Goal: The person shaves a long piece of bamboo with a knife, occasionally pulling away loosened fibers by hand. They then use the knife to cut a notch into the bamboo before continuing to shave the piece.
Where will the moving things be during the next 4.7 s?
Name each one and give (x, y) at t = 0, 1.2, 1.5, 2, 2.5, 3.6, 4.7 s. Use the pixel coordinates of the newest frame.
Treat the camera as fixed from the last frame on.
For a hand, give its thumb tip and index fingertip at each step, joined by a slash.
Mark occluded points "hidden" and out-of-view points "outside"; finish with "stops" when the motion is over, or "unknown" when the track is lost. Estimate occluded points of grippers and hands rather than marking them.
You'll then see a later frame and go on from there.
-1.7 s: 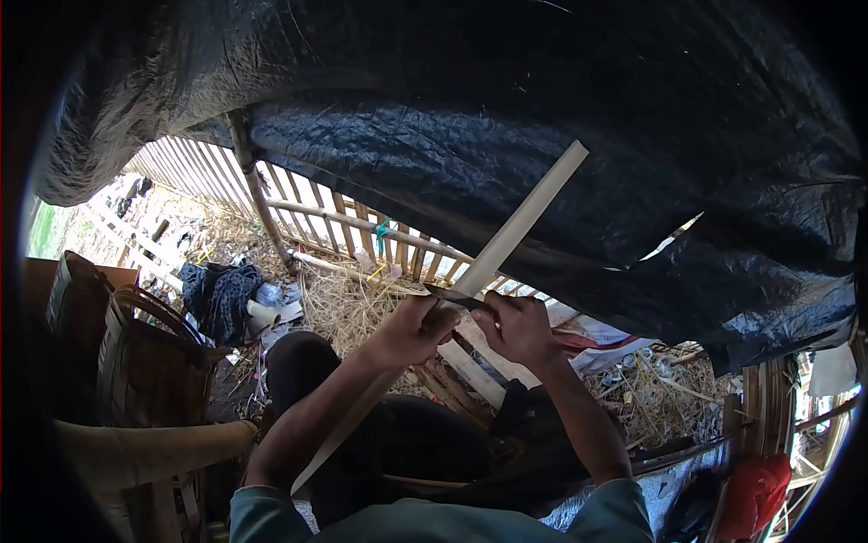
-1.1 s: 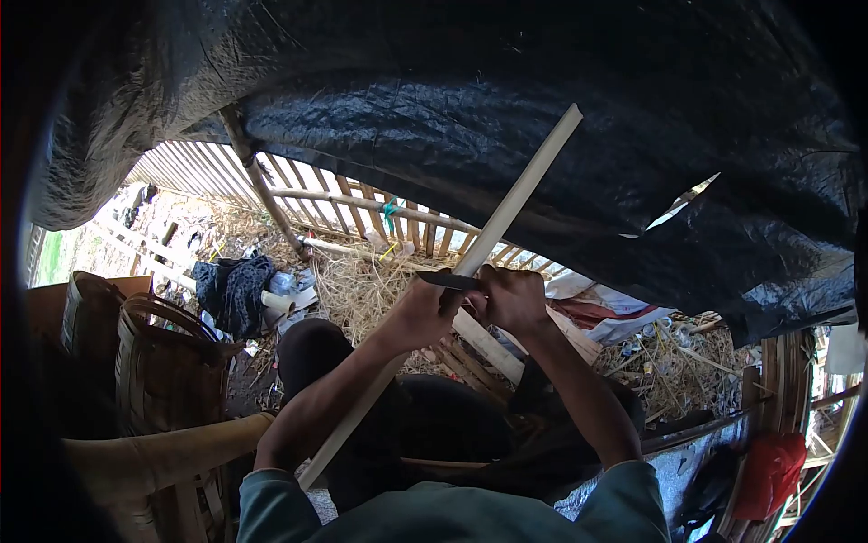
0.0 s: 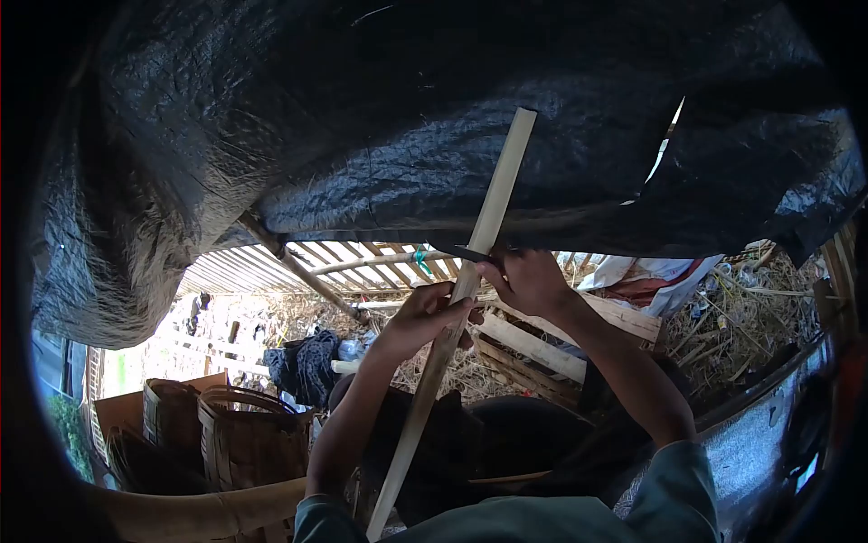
long bamboo strip: (453, 315) (465, 304) (469, 304) (461, 298) (461, 303) (474, 300) (477, 328)
knife: (481, 258) (475, 266) (528, 192) (484, 281) (513, 207) (497, 254) (531, 217)
left hand: (472, 301)/(476, 299) (473, 300)/(476, 320) (476, 303)/(477, 326) (470, 291)/(475, 305) (469, 302)/(468, 327) (483, 299)/(482, 324) (500, 330)/(491, 334)
right hand: (481, 269)/(496, 262) (480, 273)/(502, 273) (535, 203)/(557, 220) (493, 292)/(516, 282) (518, 222)/(543, 239) (497, 257)/(515, 246) (536, 235)/(554, 242)

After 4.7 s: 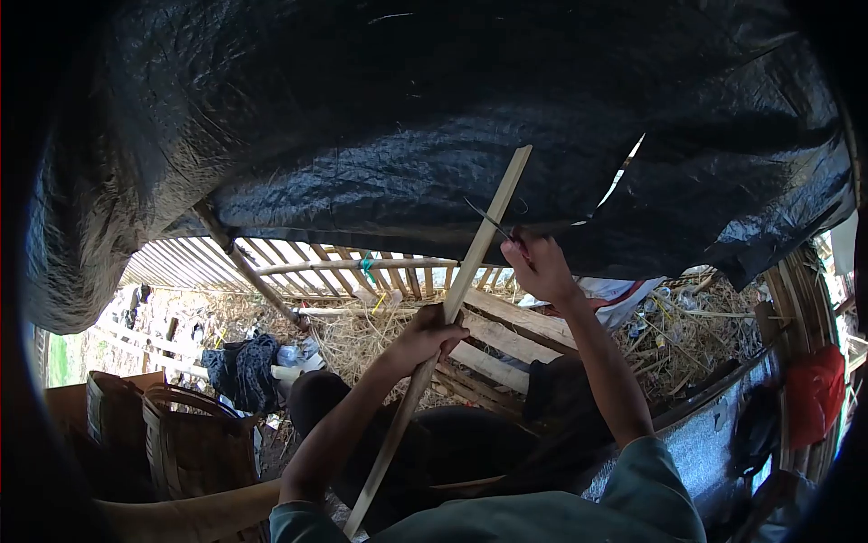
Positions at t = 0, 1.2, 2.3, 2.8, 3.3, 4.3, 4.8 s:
long bamboo strip: (442, 329) (448, 326) (429, 302) (439, 297) (428, 300) (421, 290) (446, 303)
knife: (499, 228) (518, 221) (420, 324) (465, 242) (420, 320) (427, 305) (469, 241)
left hand: (464, 332)/(455, 335) (439, 296)/(453, 319) (418, 302)/(429, 326) (429, 304)/(438, 331) (418, 292)/(432, 317) (408, 289)/(428, 322) (435, 310)/(445, 347)
right hand: (503, 244)/(517, 252) (491, 239)/(490, 237) (425, 332)/(451, 321) (472, 254)/(492, 259) (429, 329)/(452, 329) (436, 312)/(458, 301) (469, 251)/(491, 253)

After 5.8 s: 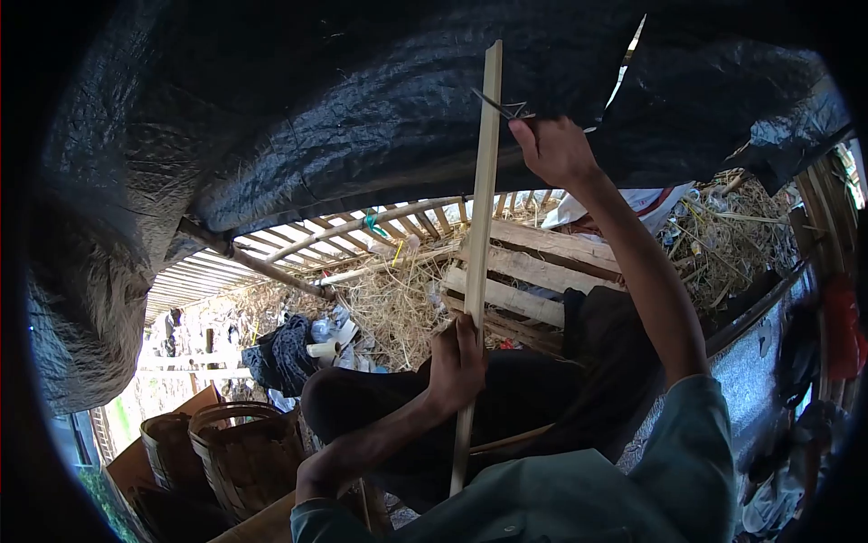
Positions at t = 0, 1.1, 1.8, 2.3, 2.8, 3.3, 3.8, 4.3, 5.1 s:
long bamboo strip: (476, 269) (482, 273) (466, 274) (441, 278) (449, 288) (437, 286) (445, 282) (432, 281) (436, 284)
knife: (507, 114) (493, 170) (554, 96) (446, 289) (461, 223) (436, 285) (461, 216) (437, 295) (447, 249)
left hand: (472, 318)/(480, 345) (472, 325)/(484, 350) (451, 308)/(472, 339) (429, 286)/(451, 313) (440, 298)/(461, 323) (432, 288)/(449, 317) (437, 295)/(452, 310) (429, 293)/(439, 300) (429, 286)/(444, 300)
right hand: (506, 126)/(521, 139) (497, 174)/(519, 165) (554, 104)/(567, 133) (454, 301)/(472, 291) (471, 240)/(495, 246) (441, 297)/(468, 283) (460, 228)/(489, 222) (440, 308)/(467, 291) (460, 256)/(484, 251)

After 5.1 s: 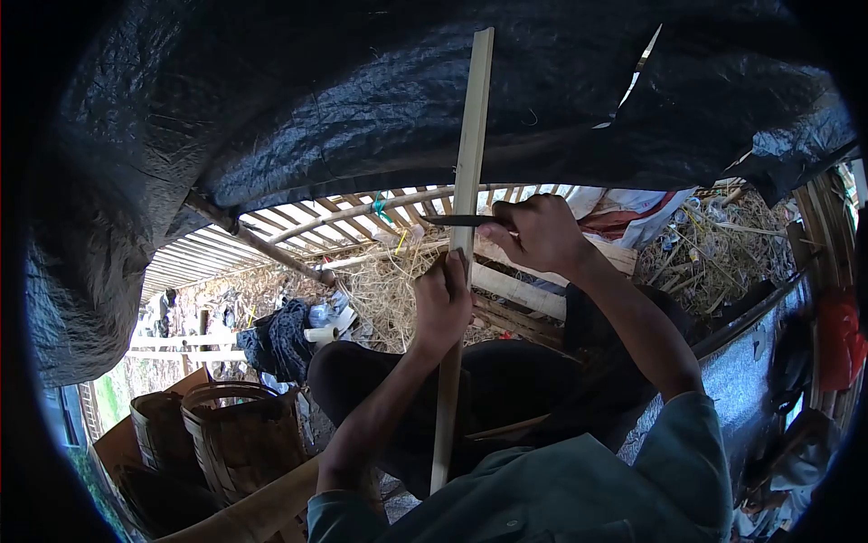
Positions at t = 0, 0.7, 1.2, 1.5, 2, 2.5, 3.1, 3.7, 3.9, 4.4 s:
long bamboo strip: (460, 254) (470, 256) (461, 257) (457, 256) (454, 258) (458, 252) (462, 264) (472, 269) stops
knife: (473, 220) (510, 160) (462, 271) (459, 257) (461, 250) (515, 158) (496, 169) (476, 221) (474, 228) (472, 240)
left hand: (454, 254)/(466, 271) (466, 266)/(472, 280) (457, 276)/(466, 265) (457, 266)/(467, 253) (455, 259)/(467, 263) (451, 250)/(460, 267) (466, 273)/(475, 281) (467, 262)/(473, 276) (456, 256)/(482, 269) (466, 265)/(484, 280)
right hand: (486, 227)/(508, 225) (519, 171)/(539, 184) (464, 283)/(493, 266) (461, 273)/(495, 254) (465, 239)/(498, 228) (523, 167)/(543, 182) (492, 198)/(523, 207) (487, 230)/(506, 223) (482, 240)/(502, 230) (479, 250)/(504, 243)

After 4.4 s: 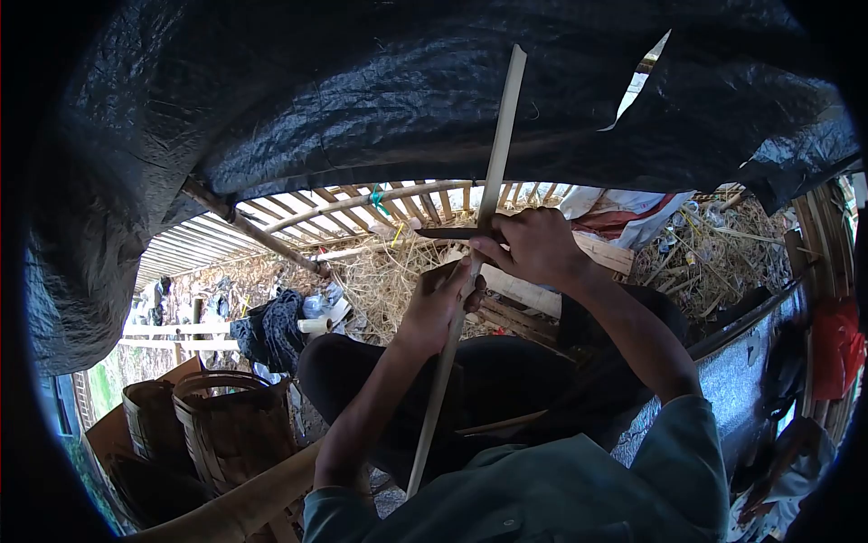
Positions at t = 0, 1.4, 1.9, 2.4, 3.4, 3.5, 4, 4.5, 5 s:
long bamboo strip: (472, 269) (468, 276) (488, 287) (531, 297) (487, 299) (479, 301) (456, 292) (455, 294) (438, 278)
knife: (471, 233) (478, 230) (599, 101) (607, 111) (566, 124) (535, 151) (450, 276) (590, 123) (446, 262)
left hand: (464, 259)/(481, 274) (479, 273)/(474, 285) (489, 303)/(482, 308) (516, 340)/(511, 346) (486, 306)/(479, 315) (485, 297)/(480, 310) (462, 289)/(466, 291) (467, 289)/(461, 300) (460, 286)/(460, 285)
right hand: (477, 244)/(503, 237) (479, 238)/(508, 235) (602, 104)/(614, 135) (607, 111)/(623, 136) (571, 131)/(588, 160) (543, 163)/(565, 181) (455, 286)/(486, 279) (589, 126)/(602, 154) (458, 272)/(485, 265)

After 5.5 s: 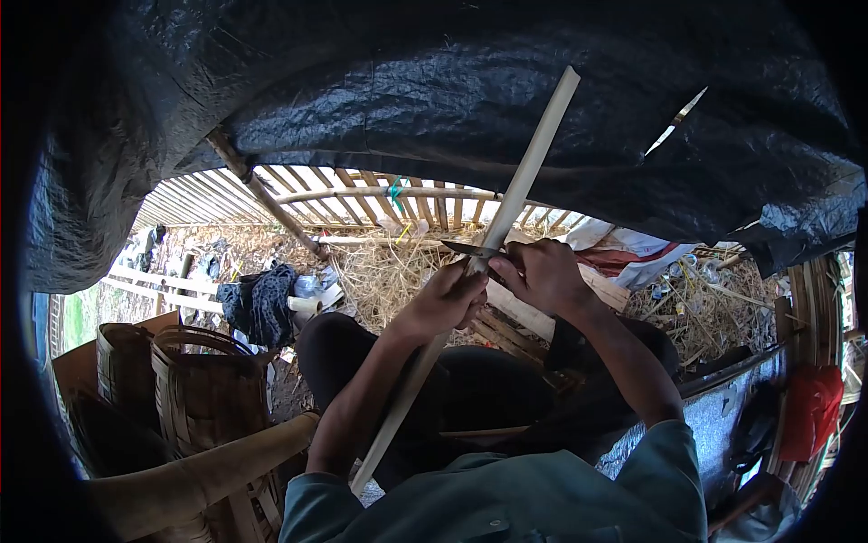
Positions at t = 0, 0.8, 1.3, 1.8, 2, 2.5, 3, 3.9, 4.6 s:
long bamboo strip: (471, 274) (465, 272) (466, 282) (460, 268) (464, 263) (482, 268) (488, 269) (481, 270) (480, 262)
knife: (484, 252) (489, 238) (576, 181) (482, 257) (506, 221) (519, 197) (546, 170) (512, 218) (505, 231)
left hand: (482, 279)/(487, 283) (476, 271)/(483, 276) (477, 278)/(468, 283) (476, 276)/(467, 265) (479, 275)/(469, 267) (490, 279)/(487, 259) (490, 280)/(497, 276) (484, 274)/(494, 281) (473, 259)/(488, 278)
right hand: (493, 263)/(518, 268) (493, 237)/(523, 245) (580, 187)/(591, 212) (498, 270)/(507, 252) (525, 233)/(532, 228) (539, 206)/(539, 204) (557, 188)/(558, 193) (532, 228)/(534, 231) (525, 241)/(528, 235)

